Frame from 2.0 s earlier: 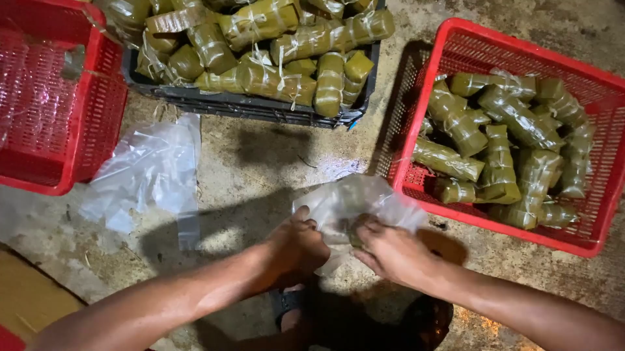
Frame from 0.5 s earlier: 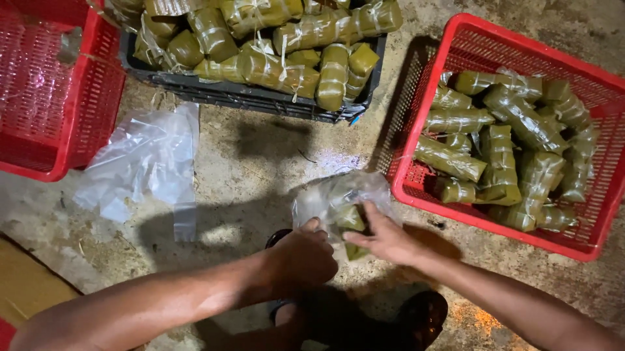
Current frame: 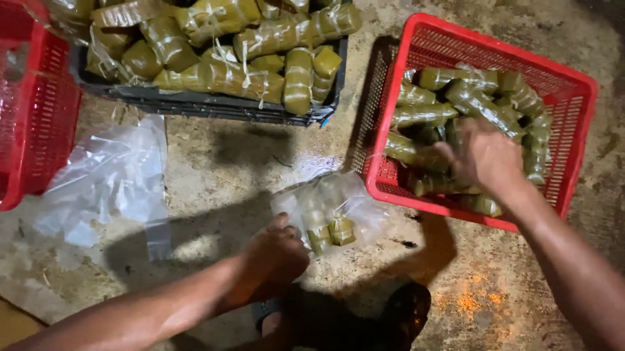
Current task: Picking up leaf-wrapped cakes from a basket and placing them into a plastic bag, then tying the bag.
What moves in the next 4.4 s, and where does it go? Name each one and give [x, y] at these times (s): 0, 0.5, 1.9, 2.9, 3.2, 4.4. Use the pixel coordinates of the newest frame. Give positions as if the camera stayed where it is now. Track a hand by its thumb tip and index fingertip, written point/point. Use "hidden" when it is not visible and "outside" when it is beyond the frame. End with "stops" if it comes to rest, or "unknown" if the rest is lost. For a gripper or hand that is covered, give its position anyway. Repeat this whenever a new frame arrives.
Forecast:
clear plastic bag: [330, 212] [332, 210] [319, 208] [322, 207] [314, 202] [318, 206]
leaf-wrapped cake: [459, 144] [459, 143] [285, 218] [285, 218] hidden hidden
leaf-wrapped cake: [495, 171] [495, 171] [495, 171] [352, 262] [299, 217] [311, 220]
leaf-wrapped cake: [414, 153] [414, 153] [414, 153] [414, 153] [414, 153] [424, 216]
left hand: [290, 261]/[284, 267] [301, 250]/[299, 231] [279, 256]/[273, 266] [284, 229]/[284, 217] [290, 240]/[289, 238] [277, 239]/[266, 245]
right hand: [435, 148]/[461, 144] [444, 141]/[470, 105] [398, 179]/[395, 176] [349, 262]/[339, 226] [297, 245]/[306, 199] [439, 230]/[414, 203]

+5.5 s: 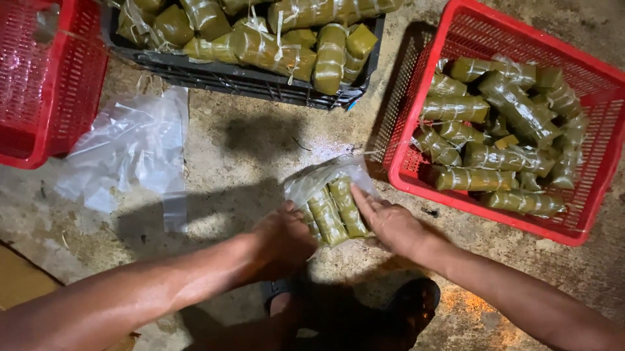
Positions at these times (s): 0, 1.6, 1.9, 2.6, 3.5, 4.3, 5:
clear plastic bag: [329, 198] [331, 200] [343, 211] [329, 198] [323, 195] [315, 192] [321, 194]
leaf-wrapped cake: [325, 213] [328, 215] [329, 226] hidden hidden hidden hidden
leaf-wrapped cake: [348, 206] [351, 217] [353, 230] hidden hidden hidden hidden
left hand: [292, 245]/[288, 246] [284, 207]/[296, 204] [310, 207]/[319, 189] [350, 240]/[349, 240] [324, 216]/[329, 220] [334, 217]/[337, 226] [335, 225]/[340, 211]
right hand: [377, 235]/[352, 184] [368, 231]/[367, 240] [379, 241]/[376, 245] [343, 251]/[337, 233] [347, 247]/[343, 246] [338, 223]/[338, 208] [343, 237]/[348, 234]

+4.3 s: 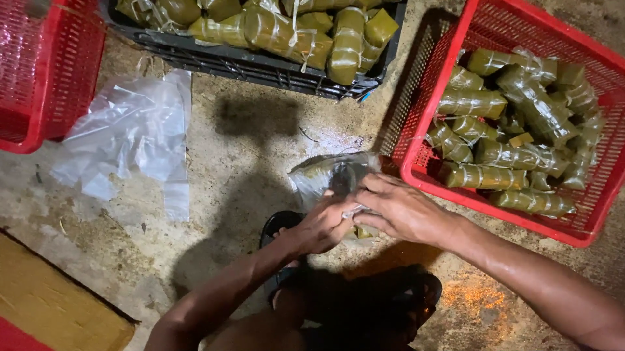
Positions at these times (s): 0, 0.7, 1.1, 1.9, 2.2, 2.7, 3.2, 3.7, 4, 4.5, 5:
clear plastic bag: [335, 187] [339, 190] [338, 190] [338, 194] [337, 194] [318, 182] stops
left hand: [354, 213]/[357, 223] [354, 222]/[359, 207] [351, 211]/[352, 221] [340, 232]/[333, 232] [333, 209]/[335, 215] [311, 193]/[306, 192] [331, 200]/[327, 204] [323, 203]/[324, 186] [319, 197]/[320, 192] [328, 202]/[324, 195] [320, 194]/[320, 197]
right hand: [358, 220]/[358, 204] [361, 234]/[366, 230] [356, 206]/[352, 208] [366, 183]/[367, 188] [350, 186]/[351, 199] [332, 191]/[337, 195] [327, 206]/[331, 207] [324, 204]/[322, 194] [326, 189]/[328, 193] [321, 187]/[326, 176] [336, 191]/[336, 188]

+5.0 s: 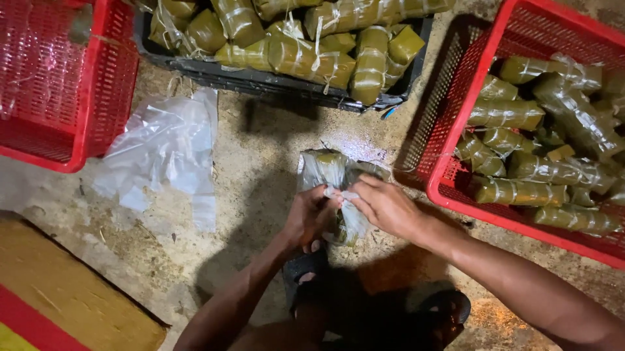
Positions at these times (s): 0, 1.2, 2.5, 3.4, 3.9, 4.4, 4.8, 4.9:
clear plastic bag: [338, 190] [338, 183] [329, 193] [325, 195] [325, 196] [321, 195] [323, 195] [326, 196]
left hand: [338, 201]/[338, 204] [328, 200]/[320, 202] [321, 207]/[318, 212] [319, 207]/[316, 214] [320, 208]/[317, 216] [318, 210]/[314, 219] [315, 216]/[312, 221] [319, 221]/[315, 206]
right hand: [354, 198]/[354, 195] [331, 219]/[339, 223] [327, 191]/[319, 194] [332, 205]/[318, 196] [336, 206]/[324, 198] [338, 198]/[332, 195] [340, 187]/[330, 184] [344, 191]/[338, 187]

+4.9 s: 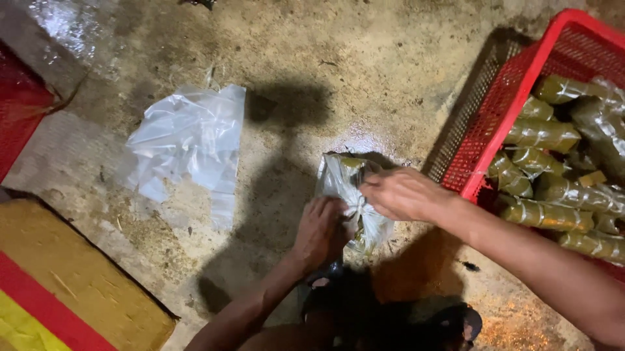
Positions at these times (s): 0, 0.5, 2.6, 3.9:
clear plastic bag: [355, 200] [359, 194] [81, 52] [81, 52]
clear plastic bag: hidden hidden [112, 146] [480, 209]
left hand: [353, 225]/[348, 209] [356, 208]/[355, 210] [73, 147]/[72, 141] [452, 259]/[451, 185]
right hand: [378, 194]/[370, 190] [447, 194]/[447, 191] [401, 163]/[404, 159] [523, 189]/[470, 180]

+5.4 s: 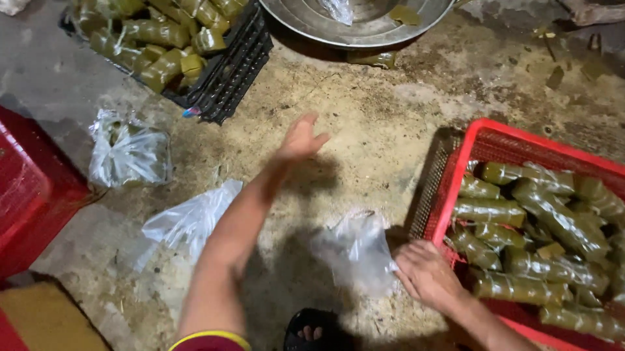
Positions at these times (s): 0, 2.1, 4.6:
clear plastic bag: [130, 151] [130, 151] outside
left hand: [327, 138]/[314, 116] [190, 95]/[137, 65] outside
right hand: [395, 265]/[400, 265] [411, 269]/[414, 263] unknown

